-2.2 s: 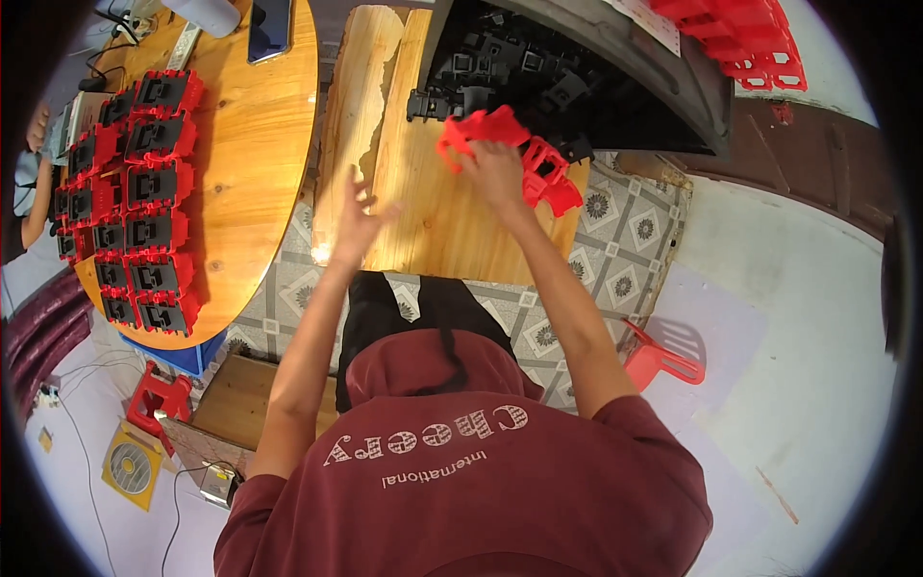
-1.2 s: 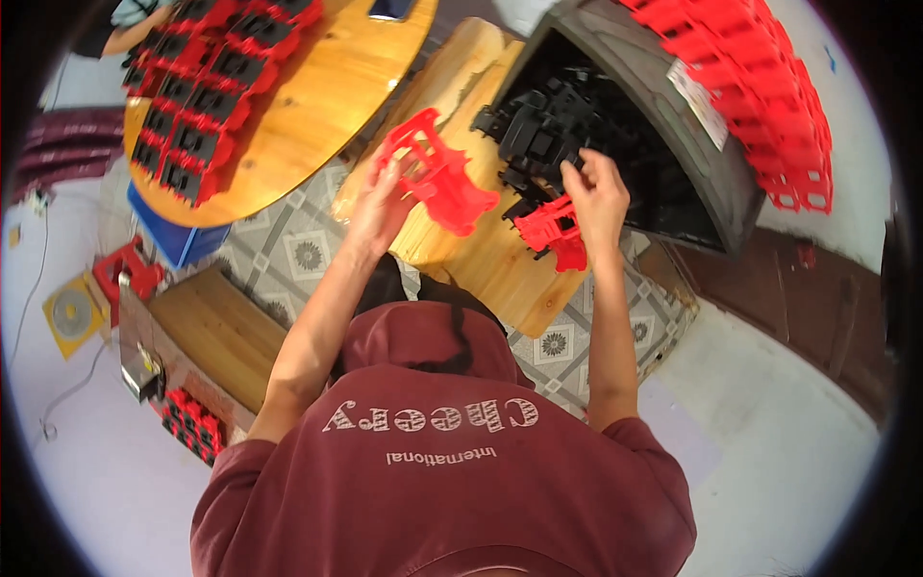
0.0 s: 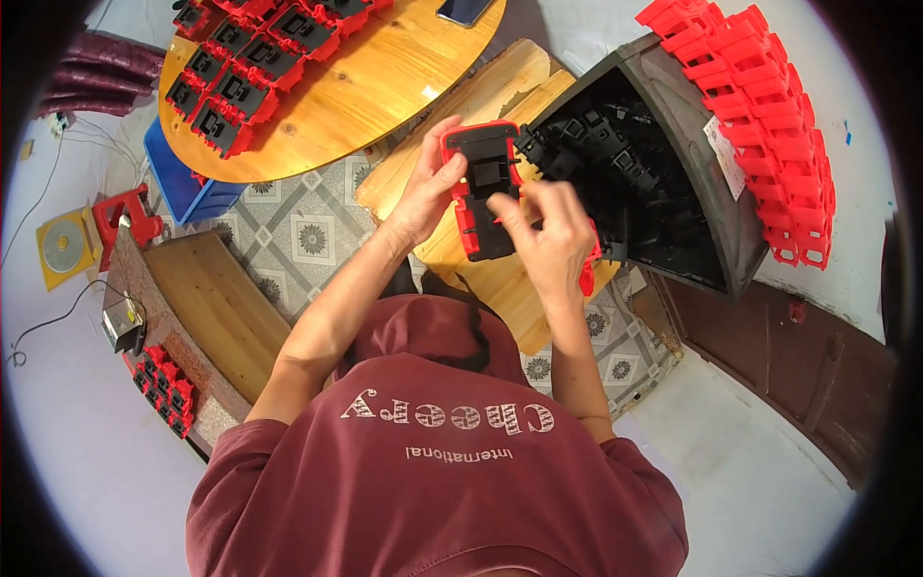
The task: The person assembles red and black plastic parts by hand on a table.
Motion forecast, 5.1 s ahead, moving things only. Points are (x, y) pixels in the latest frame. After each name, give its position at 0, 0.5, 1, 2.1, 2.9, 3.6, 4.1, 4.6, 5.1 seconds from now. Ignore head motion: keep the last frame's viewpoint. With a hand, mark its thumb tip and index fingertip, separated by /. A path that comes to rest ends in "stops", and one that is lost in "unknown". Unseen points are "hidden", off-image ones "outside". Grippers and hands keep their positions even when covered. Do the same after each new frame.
red plastic shell: (470, 195) (461, 152) (374, 153) (202, 36) hidden hidden hidden hidden hidden
black plastic base plate: (489, 188) (465, 152) (375, 149) (196, 33) hidden hidden hidden hidden hidden
red plastic shell: (593, 242) (593, 242) (593, 242) (593, 242) (569, 235) (488, 278) (462, 222) (465, 177) (450, 192)
black plastic base plate: hidden hidden hidden hidden hidden (574, 172) (552, 178) (500, 192) (478, 186)
left hand: (463, 157)/(458, 121) (430, 106)/(424, 96) (408, 207)/(361, 107) (215, 32)/(211, 39) (192, 52)/(187, 59) (472, 220)/(502, 231) (400, 188)/(444, 183) (432, 153)/(456, 135) (428, 162)/(451, 129)
right hand: (507, 192)/(532, 181) (485, 175)/(496, 132) (409, 134)/(421, 98) (386, 147)/(388, 143) (561, 239)/(581, 251) (530, 255)/(519, 222) (557, 174)/(556, 168) (497, 225)/(521, 220) (474, 224)/(500, 221)

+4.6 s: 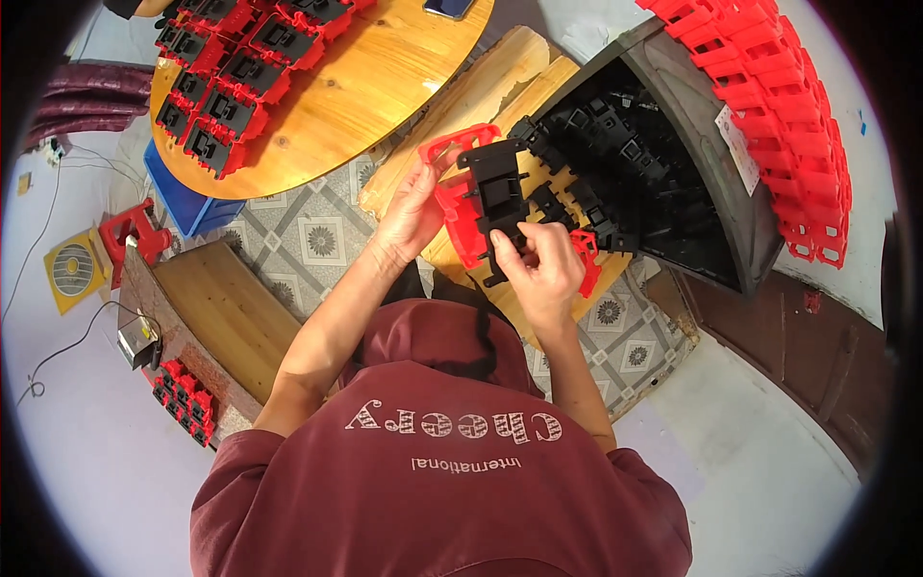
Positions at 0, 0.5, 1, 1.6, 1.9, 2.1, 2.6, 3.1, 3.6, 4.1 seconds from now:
red plastic shell: (459, 195) (445, 212) (469, 221) (449, 206) (448, 208) (468, 221) (397, 175) (201, 121) (165, 89) hidden
black plastic base plate: (498, 206) (474, 202) (473, 218) (457, 203) (457, 205) (474, 219) (403, 175) (208, 118) (166, 86) hidden
left hand: (425, 165)/(451, 140) (420, 179)/(444, 136) (463, 193)/(434, 131) (454, 170)/(431, 123) (454, 169)/(431, 121) (474, 183)/(451, 128) (408, 147)/(372, 107) (243, 130)/(217, 123) (177, 86)/(176, 87) (166, 87)/(182, 74)
right hand: (498, 236)/(523, 230) (474, 237)/(501, 233) (498, 175)/(531, 128) (462, 245)/(471, 216) (464, 243)/(490, 194) (510, 155)/(500, 134) (435, 210)/(438, 157) (366, 114)/(372, 97) (384, 138)/(390, 134) (479, 228)/(483, 223)

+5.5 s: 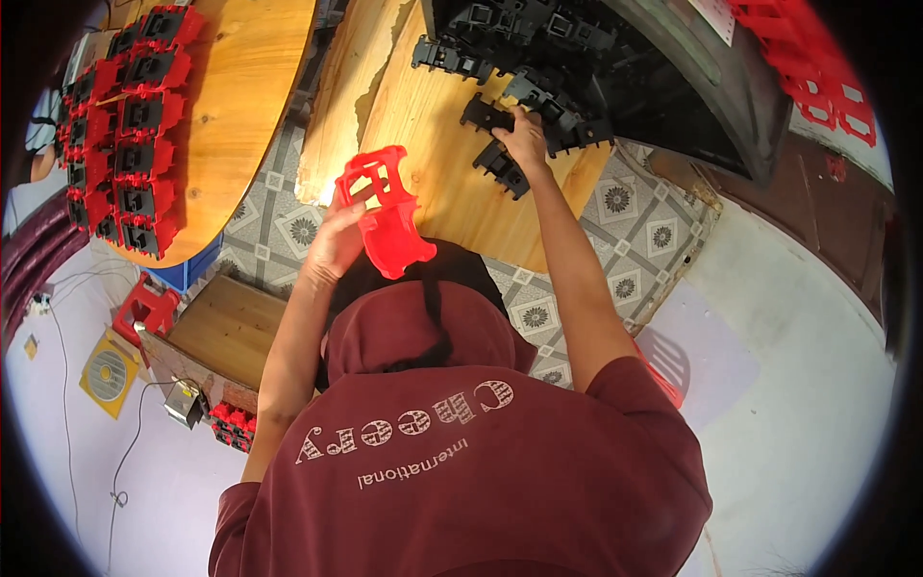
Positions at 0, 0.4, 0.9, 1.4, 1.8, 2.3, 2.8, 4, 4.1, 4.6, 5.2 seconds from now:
red plastic shell: (385, 212) (391, 186) (402, 189) (371, 174) (366, 177) (362, 160) (406, 156) (156, 234) (129, 286) (85, 209) hidden
black plastic base plate: (490, 117) (486, 110) (386, 241) (336, 221) (335, 215) (327, 202) (366, 217) (133, 276) (119, 299) (83, 208) hidden
left hand: (364, 205)/(369, 167) (365, 175)/(379, 159) (342, 201)/(376, 153) (291, 207)/(315, 142) (281, 218)/(290, 133) (298, 186)/(279, 134) (334, 179)/(311, 139) (152, 282)/(136, 281) (124, 289)/(121, 302) (88, 200)/(85, 209) (77, 235)/(72, 263)
right hand: (505, 126)/(512, 113) (499, 130)/(509, 101) (432, 248)/(415, 220) (376, 263)/(345, 247) (366, 269)/(339, 253) (318, 206)/(308, 151) (344, 152)/(334, 116) (191, 252)/(194, 197) (211, 230)/(218, 193) (344, 210)/(355, 190) (441, 243)/(458, 228)

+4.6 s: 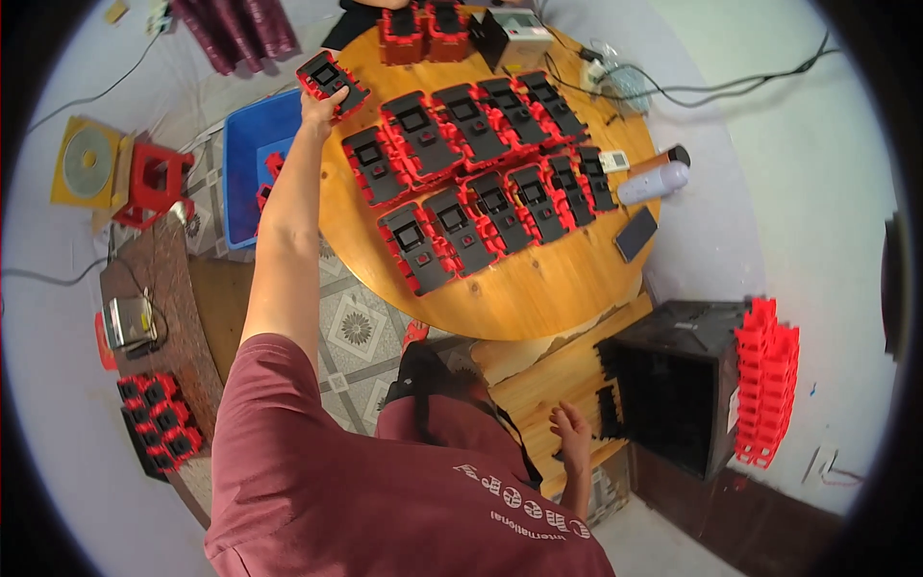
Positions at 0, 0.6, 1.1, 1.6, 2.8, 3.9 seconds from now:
black plastic base plate: (609, 413) (609, 413) (570, 441) (595, 392) stops
red plastic shell: hidden hidden hidden hidden (575, 448) (553, 445)
red plastic shell: hidden hidden hidden hidden (600, 463) (584, 452)
left hand: (349, 91)/(325, 84) (331, 99)/(284, 93) (552, 414)/(562, 386) (618, 439)/(639, 419) (595, 450)/(581, 410) (563, 434)/(553, 418)
right hand: (559, 413)/(559, 403) (547, 454)/(552, 450) (554, 447)/(560, 441) (734, 463)/(750, 477) (576, 480)/(600, 473) (585, 423)/(586, 407)

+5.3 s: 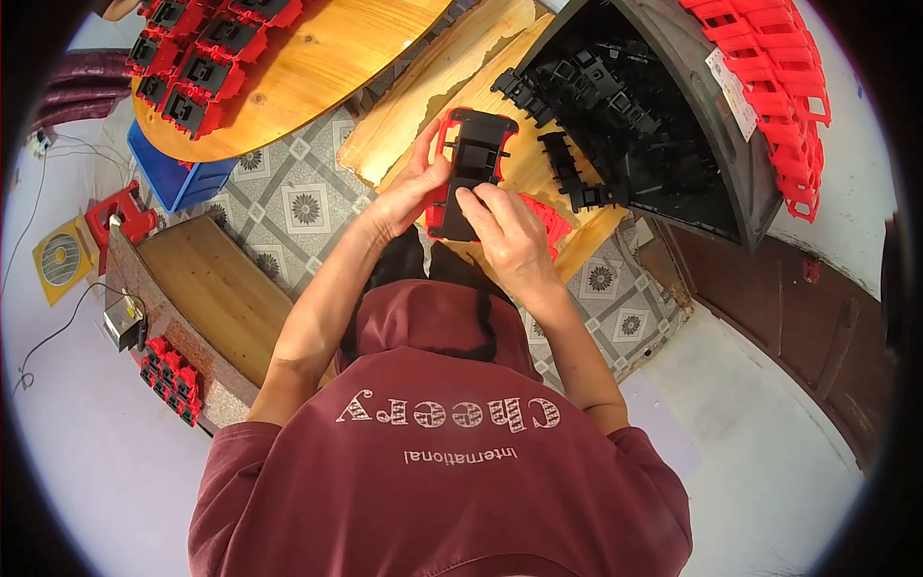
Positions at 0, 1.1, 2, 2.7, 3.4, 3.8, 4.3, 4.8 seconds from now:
black plastic base plate: (473, 170) (287, 134) (307, 50) outside outside outside (340, 1) (328, 9)
red plastic shell: (444, 176) (280, 128) (304, 45) outside outside (343, 7) (320, 12) (314, 18)
left hand: (442, 148)/(457, 119) (261, 111)/(267, 98) (307, 35)/(305, 34) outside outside outside outside outside
right hand: (470, 222)/(467, 195) (316, 174)/(322, 112) (338, 68)/(356, 56) (417, 5)/(393, 22) (375, 37)/outside (387, 35)/(409, 14) (371, 52)/(383, 27) (359, 53)/(376, 23)

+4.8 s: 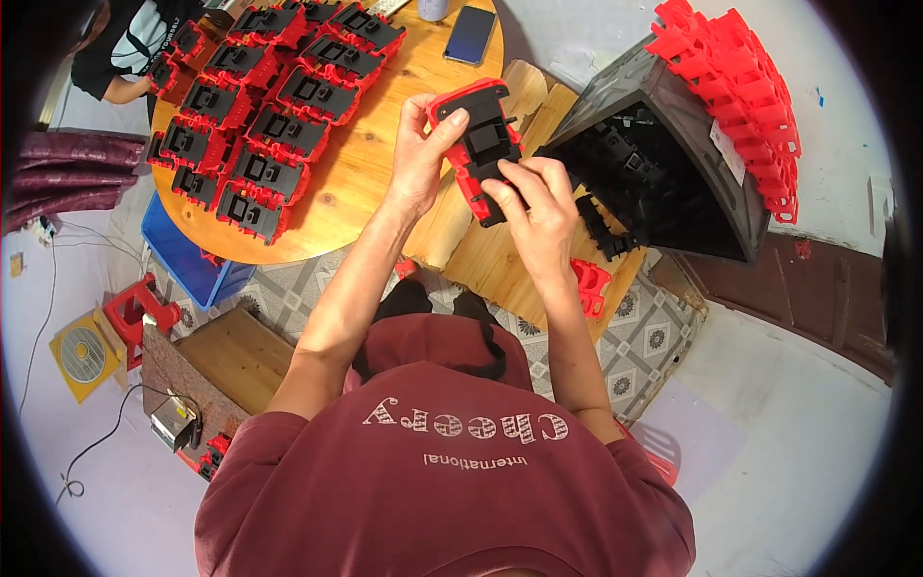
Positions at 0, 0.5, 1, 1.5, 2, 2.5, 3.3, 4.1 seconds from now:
black plastic base plate: (483, 147) (490, 186) (468, 160) (449, 151) (433, 179) (430, 75) (427, 66) (427, 66)
red plastic shell: (469, 153) (486, 183) (472, 156) (458, 140) (439, 175) (430, 81) (425, 73) (425, 73)
red plastic shell: (588, 286) (588, 286) (588, 286) (588, 286) (588, 286) (588, 286) (600, 261) (601, 249)
red plastic shell: (591, 294) (591, 294) (591, 294) (591, 294) (591, 294) (591, 294) (574, 292) (555, 282)
left hand: (462, 115)/(444, 100) (469, 137)/(465, 116) (413, 104)/(442, 100) (402, 110)/(417, 103) (418, 156)/(418, 149) (443, 69)/(394, 64) (556, 274)/(547, 254) (558, 240)/(541, 192)
right hand: (494, 181)/(511, 157) (511, 133)/(518, 115) (532, 154)/(526, 120) (480, 188)/(502, 134) (457, 202)/(462, 175) (511, 282)/(509, 276) (566, 288)/(578, 273) (581, 251)/(582, 243)

